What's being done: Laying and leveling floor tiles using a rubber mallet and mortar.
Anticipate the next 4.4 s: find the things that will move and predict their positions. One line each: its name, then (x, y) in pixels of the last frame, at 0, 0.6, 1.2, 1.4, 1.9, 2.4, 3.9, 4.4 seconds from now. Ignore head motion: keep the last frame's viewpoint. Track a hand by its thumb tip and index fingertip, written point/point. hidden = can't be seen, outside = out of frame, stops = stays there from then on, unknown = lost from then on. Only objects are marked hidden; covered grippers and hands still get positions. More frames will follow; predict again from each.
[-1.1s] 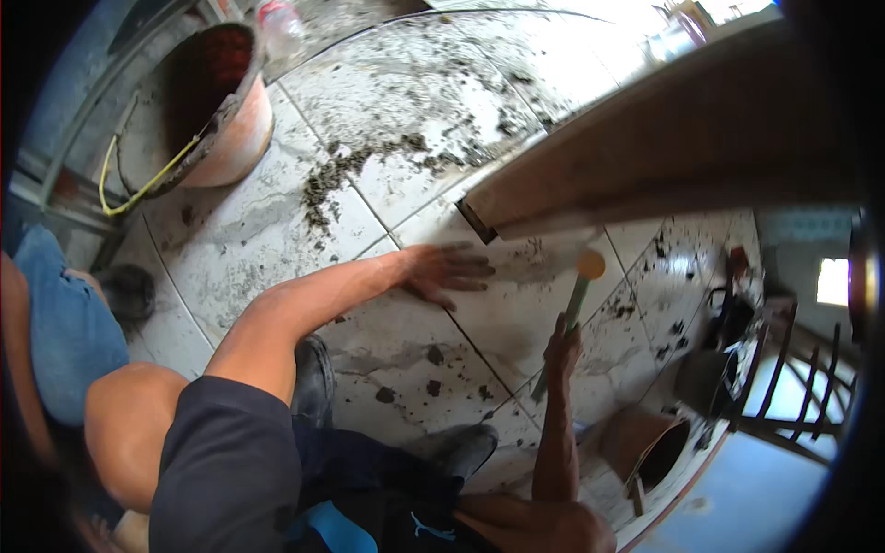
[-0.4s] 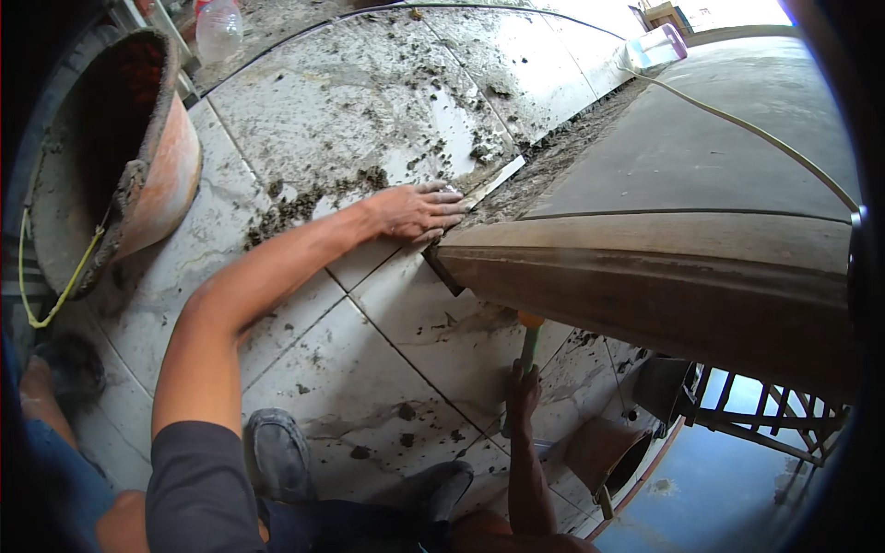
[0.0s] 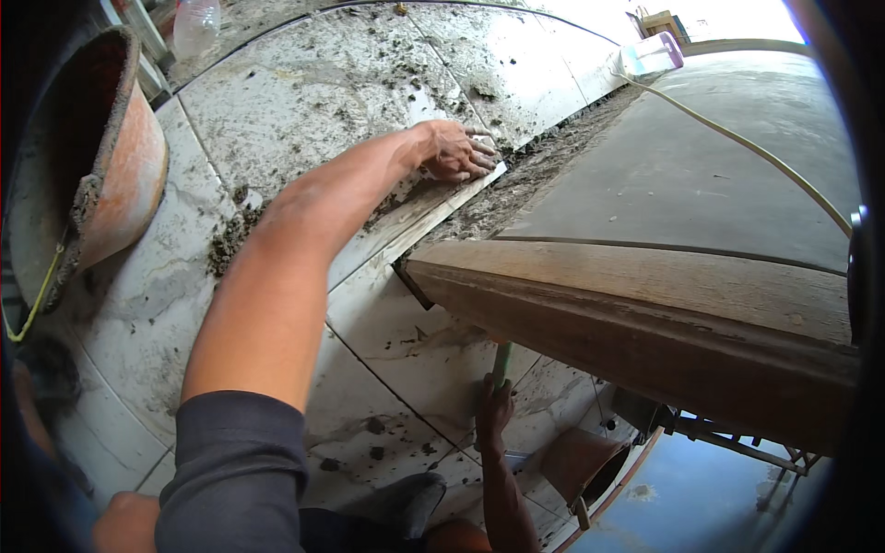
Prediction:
rubber mallet with orange head and green handle: (502, 358) (503, 349) (504, 323) (505, 332) (499, 339) (494, 348) (556, 400) (542, 409)
left hand: (471, 178)/(493, 176) (402, 228)/(391, 190) (376, 259)/(370, 221) (372, 254)/(365, 215) (375, 264)/(347, 213) unknown
right hand: (488, 377)/(495, 385) (492, 373)/(496, 381) (484, 359)/(488, 368) (485, 363)/(487, 372) (479, 375)/(482, 385) (472, 385)/(475, 394) (544, 411)/(519, 410) (520, 428)/(518, 433)

